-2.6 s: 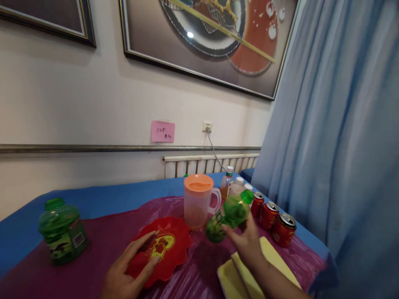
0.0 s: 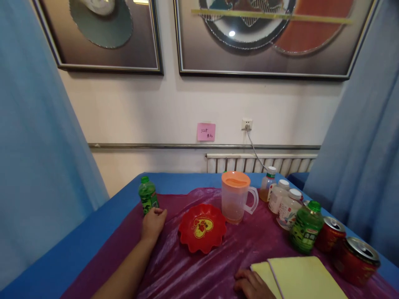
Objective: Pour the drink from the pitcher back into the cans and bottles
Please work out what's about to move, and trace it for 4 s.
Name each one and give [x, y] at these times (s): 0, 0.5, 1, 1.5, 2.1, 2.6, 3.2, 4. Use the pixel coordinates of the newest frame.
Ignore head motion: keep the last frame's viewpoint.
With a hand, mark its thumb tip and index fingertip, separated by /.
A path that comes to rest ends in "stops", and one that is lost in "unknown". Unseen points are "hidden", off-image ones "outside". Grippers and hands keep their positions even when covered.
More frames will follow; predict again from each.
green plastic bottle: [148, 197] [156, 197] [165, 196] [241, 255] [253, 243] [251, 239] [253, 242] [236, 233]

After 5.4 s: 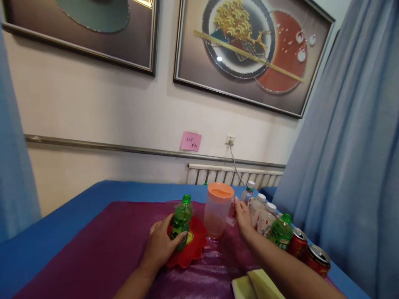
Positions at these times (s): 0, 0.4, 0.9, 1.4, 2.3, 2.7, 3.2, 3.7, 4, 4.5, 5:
green plastic bottle: [181, 223] [183, 226] [184, 229] stops
clear pitcher with orange lid: [218, 209] [224, 196] [225, 188] [220, 190] stops
left hand: [183, 230]/[176, 215] [183, 237]/[179, 219] [185, 240]/[182, 221] [186, 243]/[183, 221] stops
right hand: [235, 197]/[235, 209] [236, 171]/[241, 183] [225, 165]/[238, 171] [217, 170]/[231, 173] [214, 171]/[228, 174] stops

